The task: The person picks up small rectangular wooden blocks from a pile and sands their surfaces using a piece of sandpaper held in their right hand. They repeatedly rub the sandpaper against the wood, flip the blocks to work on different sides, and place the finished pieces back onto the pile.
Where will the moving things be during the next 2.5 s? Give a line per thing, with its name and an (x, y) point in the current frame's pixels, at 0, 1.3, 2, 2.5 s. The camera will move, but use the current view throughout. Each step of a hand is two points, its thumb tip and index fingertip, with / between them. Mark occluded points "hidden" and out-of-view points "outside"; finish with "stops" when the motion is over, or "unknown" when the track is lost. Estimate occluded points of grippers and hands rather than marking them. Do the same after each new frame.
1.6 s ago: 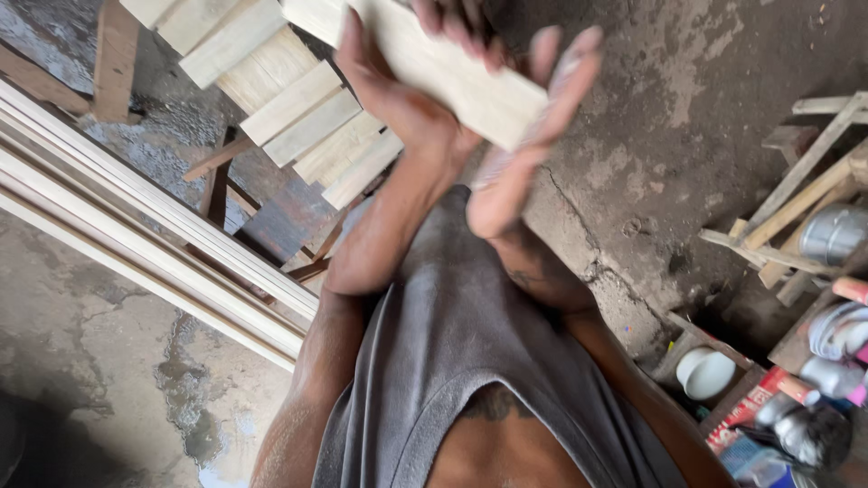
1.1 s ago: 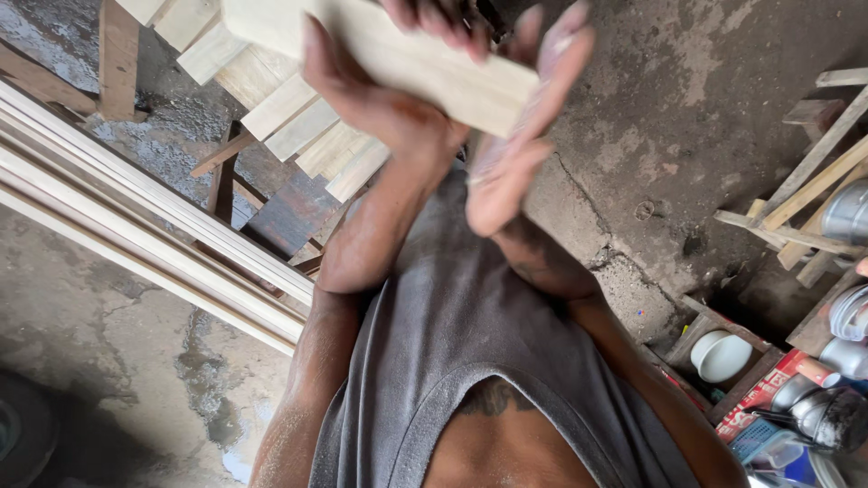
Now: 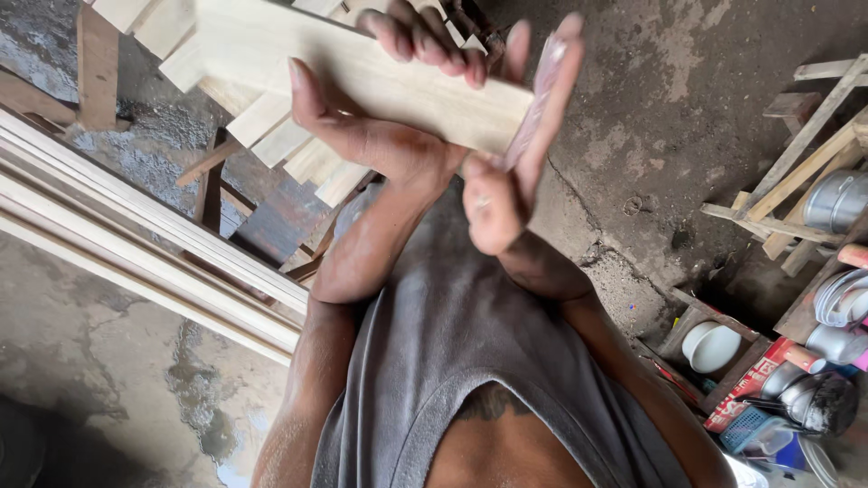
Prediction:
folded reddish sandpaper: (536, 103) (556, 110) (495, 149) (551, 65)
pale rectangular wooden block: (366, 75) (372, 125) (357, 99) (407, 93)
left hand: (284, 73)/(397, 54) (314, 100)/(400, 117) (282, 70)/(368, 85) (336, 54)/(415, 73)
right hand: (470, 163)/(586, 37) (521, 173)/(599, 67) (483, 186)/(555, 89) (560, 98)/(593, 29)

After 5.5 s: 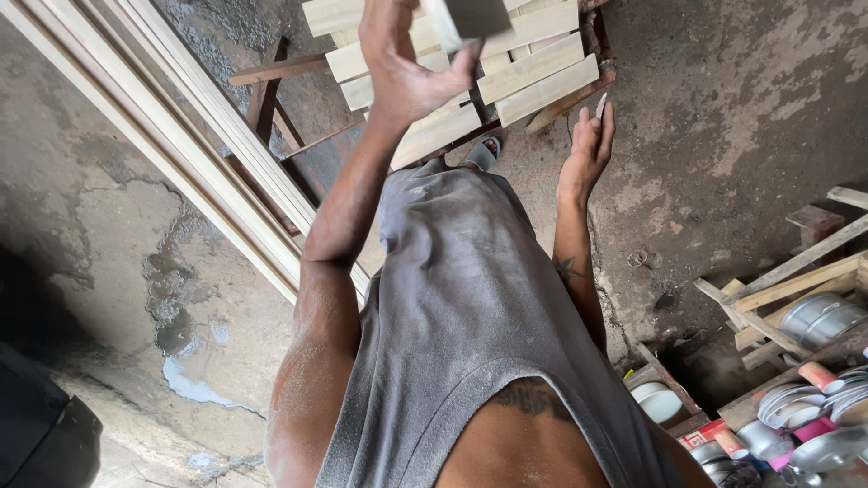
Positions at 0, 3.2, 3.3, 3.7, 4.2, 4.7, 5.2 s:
folded reddish sandpaper: (601, 107) (565, 109) (562, 87) (693, 66) (730, 38) (719, 40) (651, 60)
pale rectangular wooden block: hidden hidden outside outside (575, 58) (554, 79) (521, 92)
right hand: (598, 122)/(610, 104) (564, 116)/(568, 102) (562, 97)/(568, 74) (675, 128)/(731, 41) (647, 129)/(719, 51) (640, 115)/(715, 56) (582, 114)/(643, 63)

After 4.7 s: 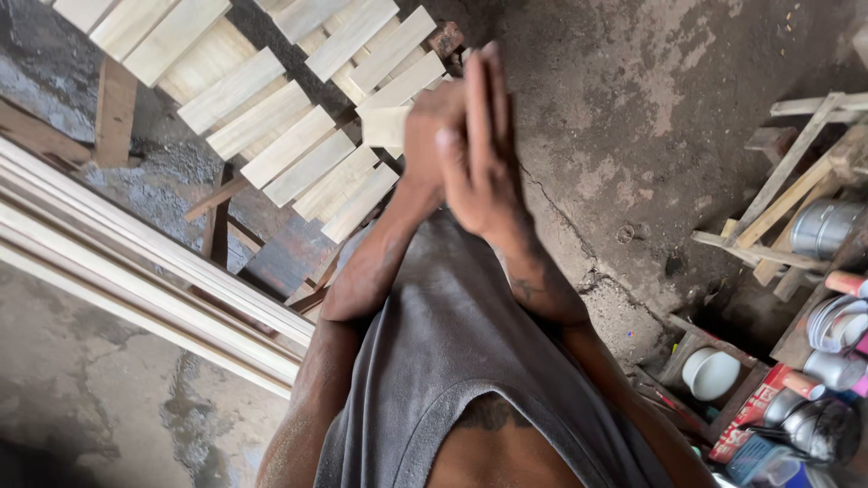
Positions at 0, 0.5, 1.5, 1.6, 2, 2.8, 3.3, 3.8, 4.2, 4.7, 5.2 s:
folded reddish sandpaper: (471, 57) (453, 83) (463, 103) hidden hidden hidden hidden hidden hidden (490, 106) (464, 74)
pale rectangular wooden block: (391, 129) (383, 145) (385, 163) (391, 162) (383, 166) (376, 160) (382, 160) (376, 148) (411, 115) (466, 99) (397, 132)
left hand: (485, 118)/(473, 106) (464, 120)/(453, 109) (462, 136)/(456, 115) (466, 142)/(458, 127) (458, 144)/(449, 134) (455, 143)/(443, 136) (458, 151)/(448, 142) (458, 142)/(449, 132) (497, 133)/(494, 105) (486, 92)/(472, 86) (484, 115)/(471, 94)
right hand: (447, 134)/(480, 67) (423, 146)/(452, 88) (446, 140)/(462, 96) (456, 133)/(469, 92) (437, 136)/(452, 93) (431, 147)/(444, 101) (450, 128)/(465, 86) (445, 121)/(456, 76) (506, 86)/(503, 52) (488, 144)/(503, 89) (455, 126)/(469, 72)

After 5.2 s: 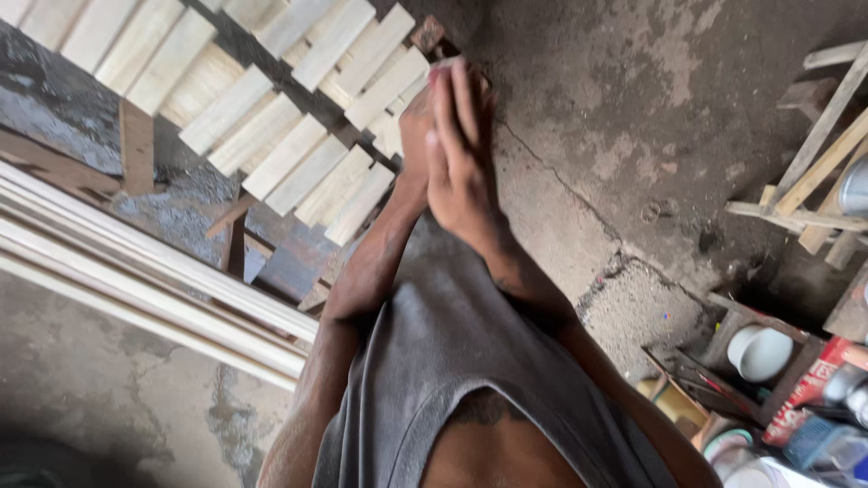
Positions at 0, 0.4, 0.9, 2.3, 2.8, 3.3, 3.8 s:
folded reddish sandpaper: (441, 73) (466, 62) (461, 88) hidden hidden hidden hidden
pale rectangular wooden block: (391, 138) (399, 143) (390, 157) (391, 156) (391, 163) (389, 167) (396, 163)
left hand: (474, 109)/(458, 90) (474, 124)/(467, 104) (470, 126)/(458, 114) (465, 137)/(454, 125) (461, 142)/(454, 127) (462, 142)/(457, 132) (466, 142)/(457, 125)
right hand: (439, 126)/(446, 71) (439, 134)/(463, 73) (446, 142)/(467, 90) (448, 111)/(458, 74) (447, 108)/(460, 74) (456, 115)/(458, 82) (453, 116)/(458, 83)

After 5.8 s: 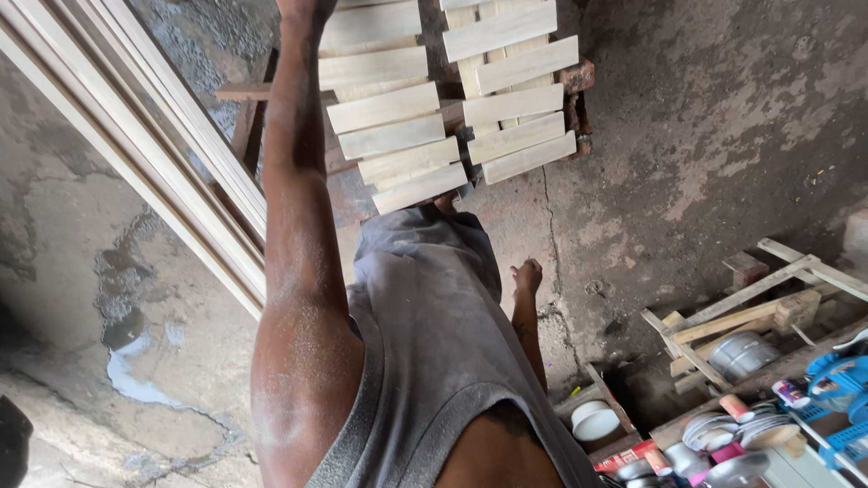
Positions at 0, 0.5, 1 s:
right hand: (527, 245)/(539, 245) (528, 247)/(543, 248) (564, 208)/(587, 184)

